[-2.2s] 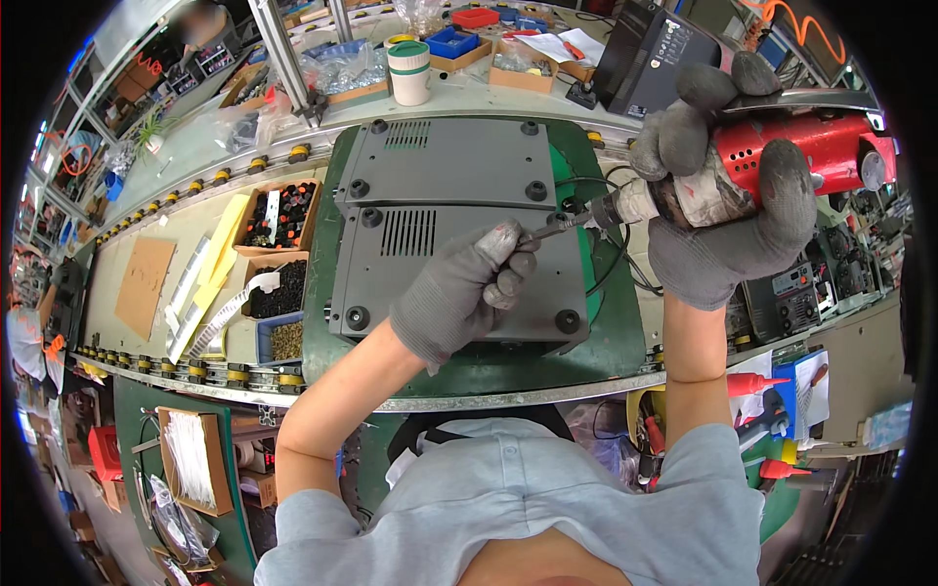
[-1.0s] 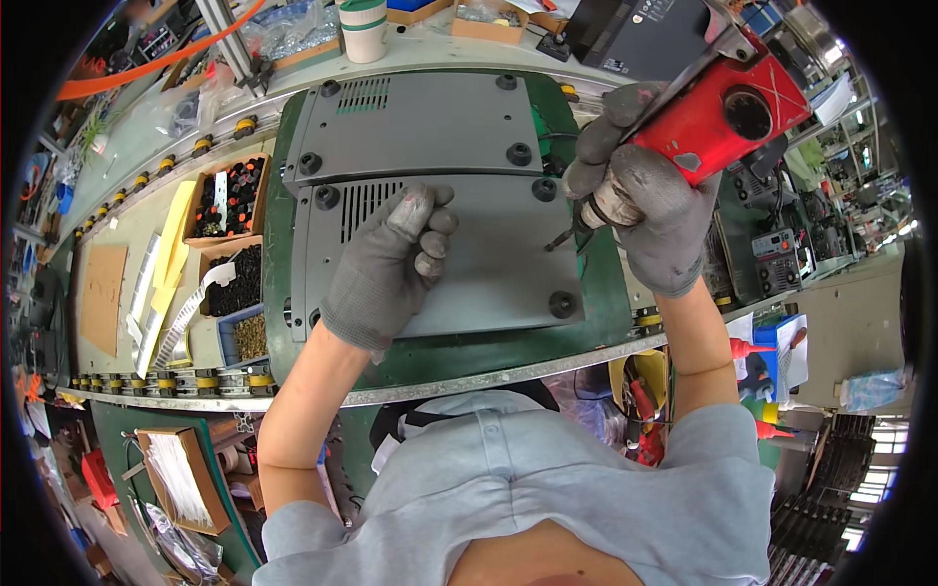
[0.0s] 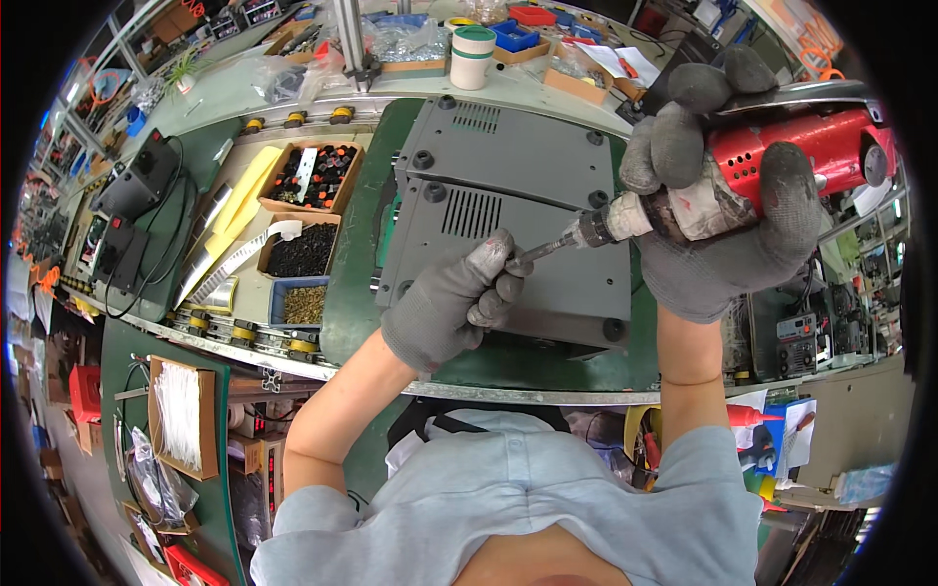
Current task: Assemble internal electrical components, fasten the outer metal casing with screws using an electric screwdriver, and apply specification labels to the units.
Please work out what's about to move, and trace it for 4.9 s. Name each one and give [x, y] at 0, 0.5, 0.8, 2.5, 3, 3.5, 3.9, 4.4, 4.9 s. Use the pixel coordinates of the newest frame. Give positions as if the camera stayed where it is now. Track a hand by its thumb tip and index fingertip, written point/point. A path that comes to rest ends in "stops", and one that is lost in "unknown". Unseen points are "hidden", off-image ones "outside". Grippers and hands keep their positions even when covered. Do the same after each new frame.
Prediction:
red power screwdriver: [755, 168] [694, 119] [561, 86] hidden outside outside outside outside hidden
blank yellow backing sheet: [246, 190] [246, 190] [246, 190] [246, 190] [246, 190] [255, 198] [206, 187] [439, 83] [721, 239]
yellow sheet of silver labels: [227, 234] [227, 234] [227, 234] [227, 234] [227, 234] [227, 234] [227, 234] [227, 234] [247, 257]
left hand: [491, 232]/[514, 269] [445, 226]/[475, 256] [360, 218]/[368, 211] [326, 247]/[297, 225] [237, 235]/[217, 222] [253, 239]/[248, 238] [219, 218]/[212, 215] [444, 197]/[480, 169] [237, 246]/[228, 225]
right hand: [801, 187]/[741, 64] [719, 103]/outside [537, 89]/[494, 32] outside unknown

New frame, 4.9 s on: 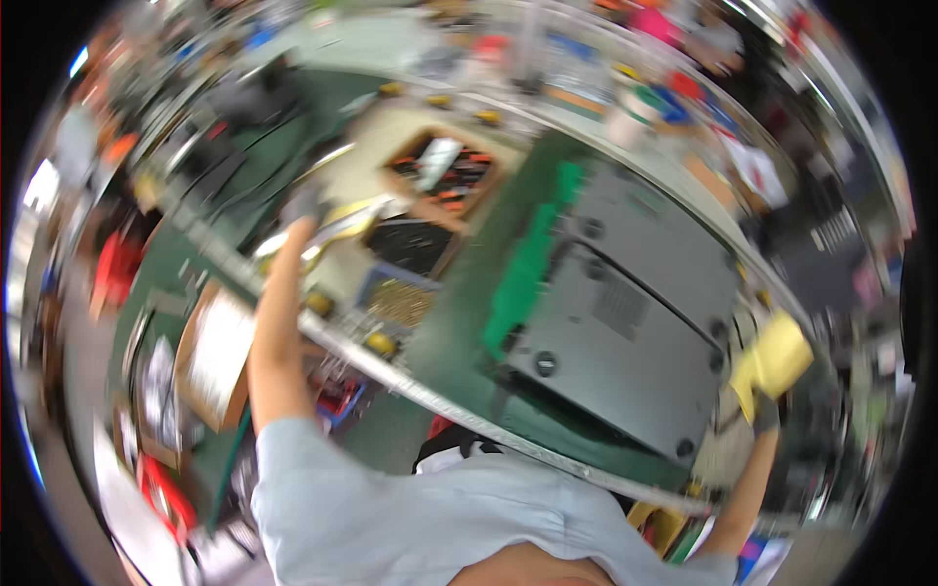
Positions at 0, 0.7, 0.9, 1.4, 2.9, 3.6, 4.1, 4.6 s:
blank yellow backing sheet: [772, 360] [733, 373] [733, 373] [721, 353] [738, 367] stops
yellow sheet of silver labels: [330, 227] [301, 142] [351, 58] [555, 333] [695, 435] [705, 417] [626, 390] [635, 431]
silver specification label: hidden hidden hidden hidden hidden hidden [553, 312] [617, 372]
left hand: [322, 211]/[319, 186] [298, 146]/[295, 134] [333, 94]/[333, 84] [536, 257]/[538, 242] [666, 429]/[665, 386] [629, 435]/[641, 396] [608, 374]/[605, 336] [621, 404]/[636, 381]
right hand: [756, 381]/[755, 374] [787, 382]/[788, 376] [776, 351]/[784, 349] [713, 363]/[720, 371] [719, 375]/[728, 349] [737, 357]/[755, 328] [628, 473]/[624, 442] [628, 396]/[646, 376]

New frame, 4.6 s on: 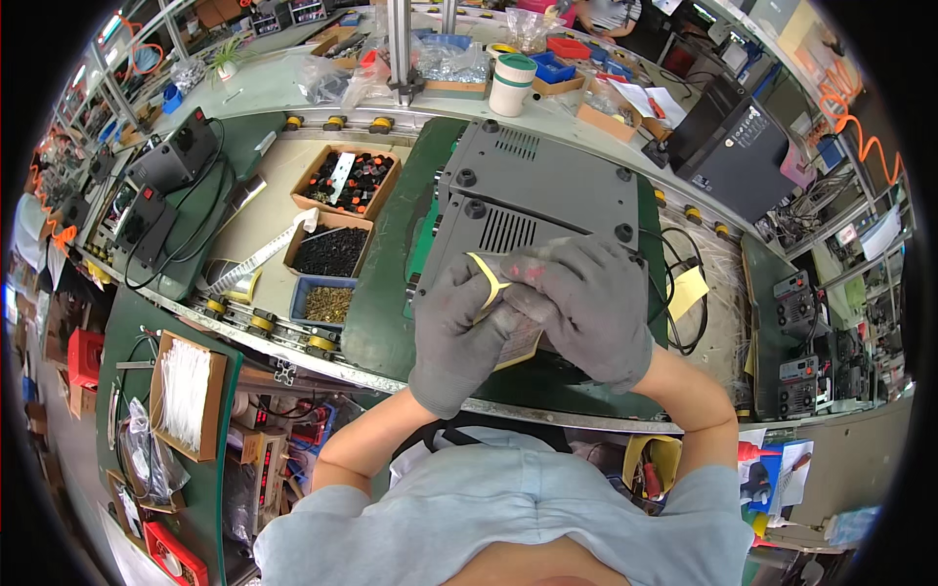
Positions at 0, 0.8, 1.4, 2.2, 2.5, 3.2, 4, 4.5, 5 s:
yellow sheet of silver labels: [507, 311] [518, 350] [537, 398] [495, 368] [481, 363] [348, 225] [412, 161] [425, 151] [425, 152]
silver specification label: [501, 278] [532, 281] [578, 244] [505, 276] [508, 248] [542, 167] [558, 169] stops
silver specification label: hidden hidden [557, 391] [509, 347] [499, 337] [357, 220] hidden hidden hidden
left hand: [523, 314]/[529, 285] [536, 323]/[541, 293] [522, 270]/[585, 342] [501, 297]/[519, 302] [489, 301]/[505, 302] [353, 209]/[356, 205] [493, 145]/[489, 140] [506, 151]/[503, 148] [506, 158]/[503, 153]
right hand: [519, 298]/[525, 270] [545, 307]/[553, 273] [608, 236]/[594, 190] [579, 250]/[556, 234] [532, 257]/[524, 238] [548, 161]/[555, 177] [563, 166]/[567, 178] stops

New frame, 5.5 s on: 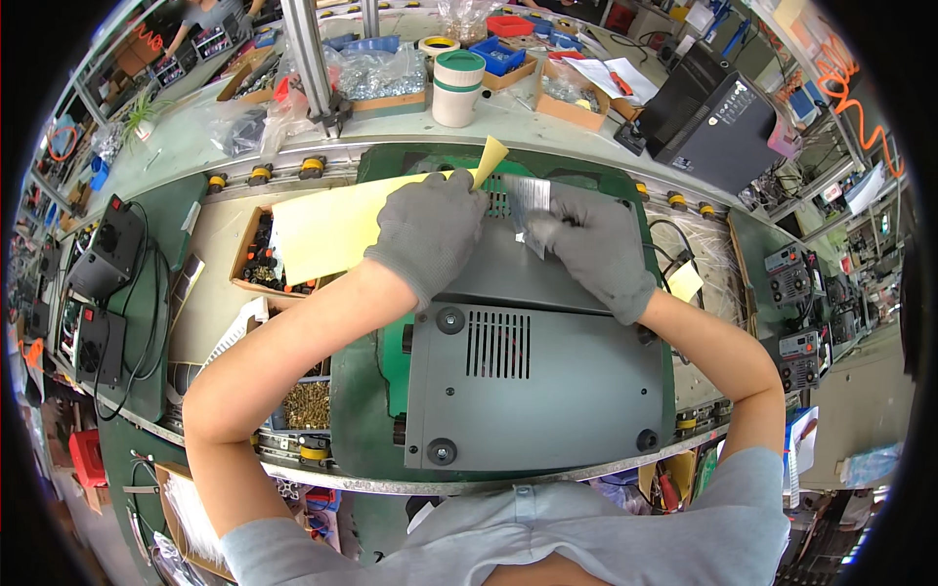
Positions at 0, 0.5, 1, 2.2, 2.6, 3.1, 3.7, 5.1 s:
yellow sheet of silver labels: [359, 220] [353, 225] [358, 222] [383, 223] [396, 226] [466, 200] [564, 457] [543, 498]
silver specification label: hidden hidden hidden hidden hidden hidden [579, 407] [551, 463]
left hand: [466, 226]/[461, 210] [454, 207]/[467, 192] [457, 213]/[471, 198] [489, 211]/[495, 200] [503, 189]/[497, 180] [578, 191]/[570, 176] [594, 464]/[564, 345] [532, 470]/[547, 466]
right hand: [533, 221]/[537, 224] [531, 216]/[544, 230] [546, 219]/[550, 222] [548, 213]/[560, 228] [549, 198]/[548, 216] [720, 215]/[692, 214] [627, 337]/[623, 325] [548, 493]/[564, 460]

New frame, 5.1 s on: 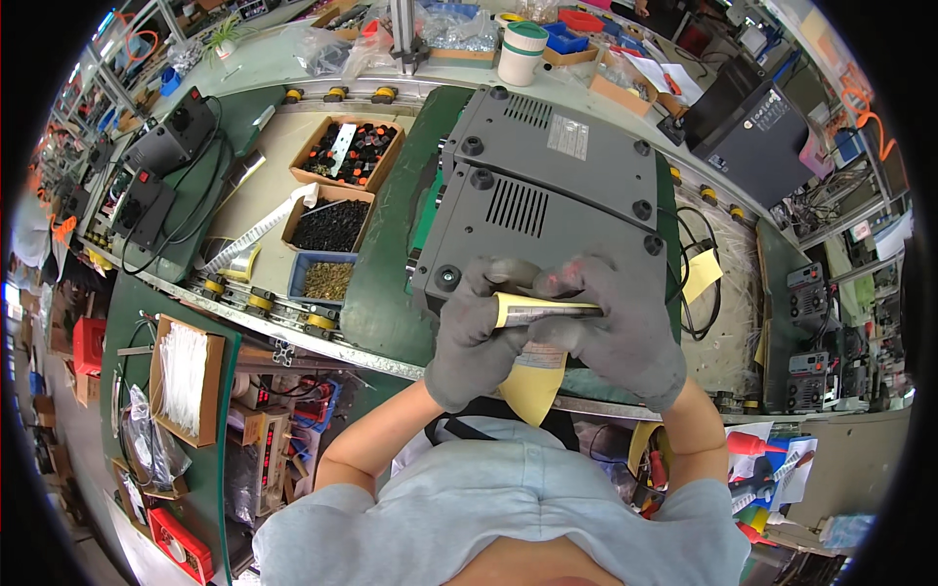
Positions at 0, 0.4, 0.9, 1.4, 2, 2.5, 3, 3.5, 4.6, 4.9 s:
yellow sheet of silver labels: [535, 349] [541, 347] [539, 350] [545, 353] [536, 303] [580, 261] [616, 276] [623, 282] [590, 275] [600, 237]
silver specification label: [550, 308] [554, 311] [547, 299] [536, 300] [500, 217] [506, 231] [550, 249] [561, 251] [551, 240] [554, 240]
left hand: [529, 328]/[545, 313] [531, 324]/[543, 309] [523, 318]/[536, 301] [535, 318]/[551, 294] [498, 264]/[495, 301] [450, 241]/[445, 214] [453, 246]/[461, 221] [453, 247]/[461, 224] [553, 308]/[550, 220] [569, 310]/[564, 223]
right hand: [542, 334]/[562, 295] [543, 337]/[558, 305] [535, 326]/[548, 287] [542, 320]/[553, 296] [542, 241]/[571, 178] [547, 192]/[546, 189] [581, 225]/[584, 230] [588, 230]/[592, 234] [617, 214]/[594, 227] [621, 239]/[609, 211]

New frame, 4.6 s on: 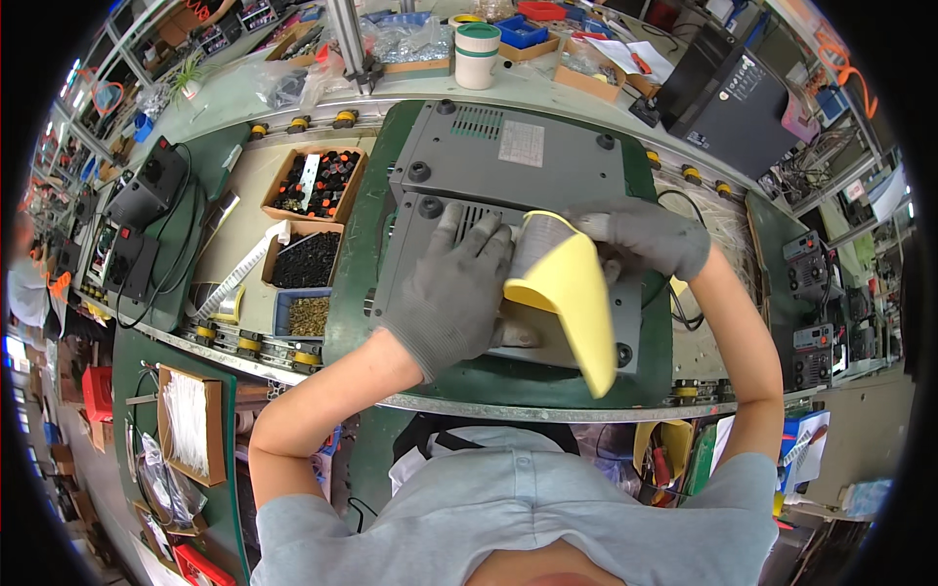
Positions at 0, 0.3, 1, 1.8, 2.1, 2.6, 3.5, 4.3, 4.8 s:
gray metal electrical unit: [513, 155] [513, 155] [513, 155] [509, 159] [524, 158] [543, 181] [551, 220] [551, 220] [609, 208]
gray metal electrical unit: [513, 283] [513, 283] [513, 283] [513, 283] [513, 283] [513, 283] [553, 385] [533, 316] [590, 325]
yellow sheet of silver labels: [564, 286] [573, 243] [354, 168] [333, 279] stops
green work pallet: [504, 249] [504, 249] [504, 249] [504, 249] [504, 249] [504, 249] [504, 249] [504, 249] [554, 264]
left hand: [524, 329]/[510, 237] [540, 329]/[526, 238] [551, 427]/[561, 328] [400, 134]/[423, 167] [425, 95]/[454, 117] [424, 142]/[437, 125] [458, 454]/[421, 308] [428, 345]/[444, 309] [342, 185]/[341, 173]
right hand: [579, 224]/[559, 237] [591, 247]/[576, 216] [331, 147]/[330, 138] [630, 166]/[610, 198] [634, 155]/[603, 156] [658, 225]/[637, 222] [733, 355]/[705, 325] [709, 312]/[708, 288] [531, 229]/[521, 226]

